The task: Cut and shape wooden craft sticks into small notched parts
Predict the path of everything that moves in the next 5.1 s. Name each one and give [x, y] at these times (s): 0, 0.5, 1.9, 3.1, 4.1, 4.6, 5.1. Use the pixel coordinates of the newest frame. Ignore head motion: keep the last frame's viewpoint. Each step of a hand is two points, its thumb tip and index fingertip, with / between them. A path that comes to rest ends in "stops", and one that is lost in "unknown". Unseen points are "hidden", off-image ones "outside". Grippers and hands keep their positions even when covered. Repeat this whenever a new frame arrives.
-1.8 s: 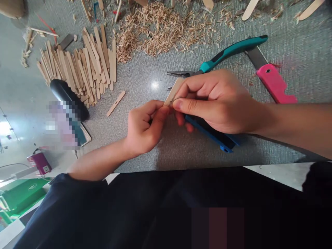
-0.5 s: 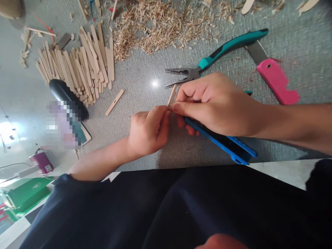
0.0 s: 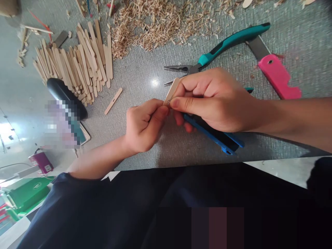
wooden craft stick: [171, 94] [170, 93] [172, 88] [179, 91] [171, 85] [173, 90] [165, 85]
blue utility knife: [209, 131] [205, 129] [194, 128] [200, 130] [197, 127] [203, 133] [201, 132]
left hand: [171, 107]/[166, 121] [171, 103]/[169, 118] [181, 109]/[164, 123] [169, 108]/[168, 119] [169, 102]/[169, 115] [169, 109]/[166, 119] [167, 98]/[165, 115]
right hand: [158, 109]/[178, 115] [158, 107]/[175, 113] [164, 101]/[179, 113] [160, 102]/[191, 119] [160, 100]/[190, 110] [157, 106]/[190, 116] [158, 106]/[194, 118]

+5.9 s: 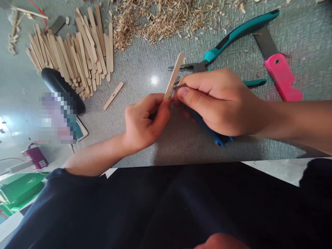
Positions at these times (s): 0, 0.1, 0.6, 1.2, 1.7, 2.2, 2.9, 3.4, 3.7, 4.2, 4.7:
blue utility knife: [202, 122] [202, 123] [201, 121] [201, 122] [203, 123] [205, 124] [216, 138] [211, 129] [210, 125] [205, 122] [204, 122]
left hand: [171, 99]/[175, 107] [171, 99]/[175, 105] [171, 98]/[171, 107] [181, 97]/[167, 104] [178, 95]/[167, 103] [179, 96]/[166, 102] [175, 102]/[169, 108] [181, 98]/[168, 105] [184, 98]/[167, 104] [178, 93]/[168, 98] [180, 95]/[170, 99]
right hand: [172, 92]/[189, 110] [171, 91]/[186, 109] [171, 94]/[187, 113] [170, 95]/[189, 112] [171, 93]/[192, 109] [171, 94]/[197, 106] [169, 98]/[194, 108] [167, 95]/[187, 117] [169, 97]/[186, 117] [170, 93]/[185, 114] [168, 94]/[185, 113]

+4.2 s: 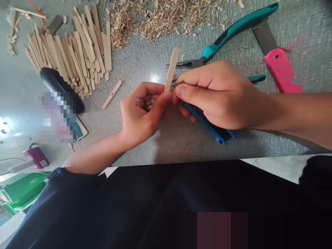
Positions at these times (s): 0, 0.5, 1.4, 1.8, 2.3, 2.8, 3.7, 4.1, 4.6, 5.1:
wooden craft stick: [171, 73] [171, 73] [171, 73] [175, 76] [174, 75] [171, 76] [171, 81] [172, 85] [171, 82] [170, 78]
blue utility knife: [203, 120] [202, 120] [201, 119] [201, 119] [200, 119] [200, 119] [206, 126] [213, 133] [211, 125] [209, 120]
left hand: [175, 90]/[167, 96] [177, 92]/[168, 96] [178, 96]/[160, 77] [179, 94]/[174, 89] [180, 97]/[171, 87] [177, 91]/[163, 95] [174, 97]/[168, 103] [172, 100]/[168, 106] [177, 99]/[168, 105] [180, 96]/[170, 103]
right hand: [168, 91]/[183, 111] [166, 92]/[183, 111] [168, 92]/[182, 111] [169, 91]/[183, 111] [168, 92]/[182, 110] [162, 92]/[190, 107] [169, 93]/[193, 107] [172, 95]/[191, 106] [165, 95]/[185, 115] [166, 93]/[182, 113]

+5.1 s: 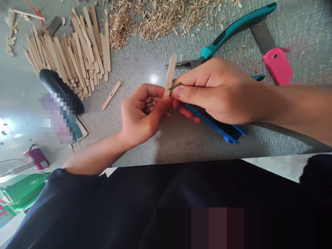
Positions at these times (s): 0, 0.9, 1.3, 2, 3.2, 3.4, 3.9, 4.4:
wooden craft stick: [169, 79] [167, 77] [168, 77] [170, 82] [170, 75] [168, 74] [169, 75] [173, 73]
blue utility knife: [209, 120] [205, 120] [204, 121] [212, 133] [207, 122] [205, 121] [202, 122] [201, 121]
left hand: [179, 97]/[169, 103] [175, 95]/[165, 98] [177, 95]/[166, 101] [174, 98]/[166, 105] [178, 98]/[166, 101] [176, 94]/[165, 100] [177, 95]/[165, 100] [175, 95]/[161, 98]
right hand: [165, 94]/[181, 114] [167, 93]/[183, 112] [166, 93]/[183, 112] [171, 94]/[193, 105] [165, 95]/[183, 116] [166, 93]/[182, 114] [166, 94]/[182, 113] [163, 97]/[180, 116]

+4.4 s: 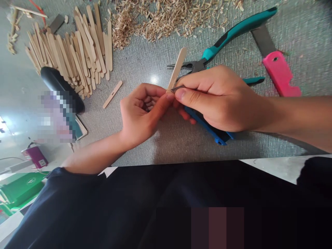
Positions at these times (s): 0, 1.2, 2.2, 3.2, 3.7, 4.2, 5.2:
wooden craft stick: [175, 73] [171, 78] [172, 80] [171, 77] [171, 75] [171, 78] [172, 78]
blue utility knife: [202, 122] [200, 123] [205, 129] [208, 122] [205, 122] [203, 122] [209, 123]
left hand: [177, 95]/[162, 98] [181, 92]/[164, 99] [176, 97]/[168, 103] [179, 99]/[165, 100] [178, 92]/[165, 97] [179, 93]/[165, 101] [183, 98]/[165, 101]
right hand: [164, 97]/[182, 116] [167, 94]/[188, 111] [169, 94]/[191, 109] [168, 95]/[182, 114] [167, 93]/[184, 114] [166, 92]/[186, 111] [164, 96]/[183, 113]

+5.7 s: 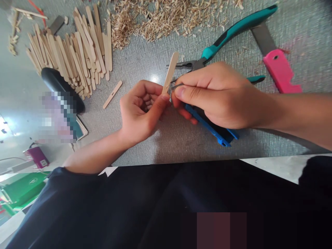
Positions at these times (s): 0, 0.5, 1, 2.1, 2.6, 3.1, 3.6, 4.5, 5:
blue utility knife: [205, 122] [204, 121] [202, 123] [211, 122] [208, 121] [206, 123] [208, 128] [214, 121] [208, 121]
left hand: [180, 94]/[163, 98] [178, 93]/[169, 99] [177, 95]/[166, 100] [179, 100]/[168, 104] [180, 100]/[167, 104] [177, 97]/[169, 101] [180, 99]/[169, 106] [183, 100]/[167, 105] [179, 97]/[166, 103]
right hand: [167, 93]/[182, 112] [168, 91]/[182, 109] [167, 90]/[185, 110] [158, 92]/[183, 112] [162, 93]/[184, 113] [166, 93]/[183, 113] [169, 94]/[188, 113] [162, 96]/[183, 114] [160, 92]/[182, 112]

